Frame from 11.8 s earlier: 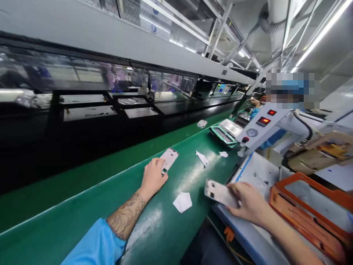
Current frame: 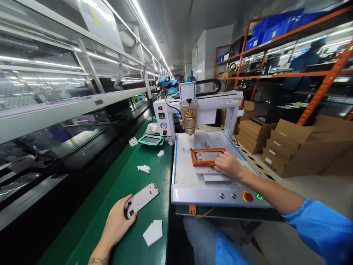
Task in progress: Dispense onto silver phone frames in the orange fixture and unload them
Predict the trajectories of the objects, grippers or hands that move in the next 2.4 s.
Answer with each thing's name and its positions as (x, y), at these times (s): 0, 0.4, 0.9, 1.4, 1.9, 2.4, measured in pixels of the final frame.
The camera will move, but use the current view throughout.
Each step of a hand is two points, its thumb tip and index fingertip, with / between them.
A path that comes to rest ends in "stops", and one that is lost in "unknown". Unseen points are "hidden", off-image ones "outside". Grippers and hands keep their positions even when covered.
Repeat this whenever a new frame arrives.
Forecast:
silver phone frame: (208, 156) (208, 156) (208, 152) (136, 189) stops
silver phone frame: (142, 199) (142, 200) (137, 205) (126, 229) (148, 193) (208, 158)
orange hinged fixture lid: (210, 156) (207, 141) stops
left hand: (133, 211)/(131, 197) (134, 211)/(131, 197) (129, 221)/(126, 203) (115, 252)/(111, 226) (97, 240)/(91, 228) (109, 234)/(100, 221)
right hand: (216, 162)/(220, 165) (214, 156)/(219, 149) (211, 153)/(217, 145) (142, 197)/(141, 186) (157, 200)/(149, 185) (211, 163)/(211, 153)

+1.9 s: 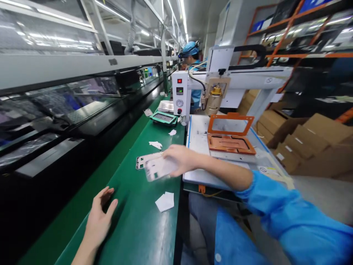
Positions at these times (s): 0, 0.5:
silver phone frame: (163, 167) (227, 143)
left hand: (115, 198)/(108, 188) (124, 195)/(116, 184)
right hand: (171, 175)/(164, 160) (230, 148)/(231, 139)

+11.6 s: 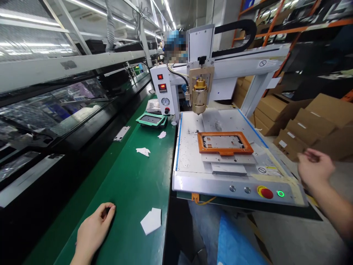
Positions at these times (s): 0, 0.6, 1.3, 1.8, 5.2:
silver phone frame: (223, 142) (223, 142) (185, 167) (158, 186) (126, 187)
silver phone frame: hidden hidden outside outside (218, 142)
orange hinged fixture lid: (224, 143) (221, 141) (211, 126) stops
left hand: (113, 206)/(113, 209) (113, 205)/(114, 208) (110, 207)/(114, 206) outside unknown
right hand: (297, 142)/(296, 142) (227, 139)/(230, 145) unknown

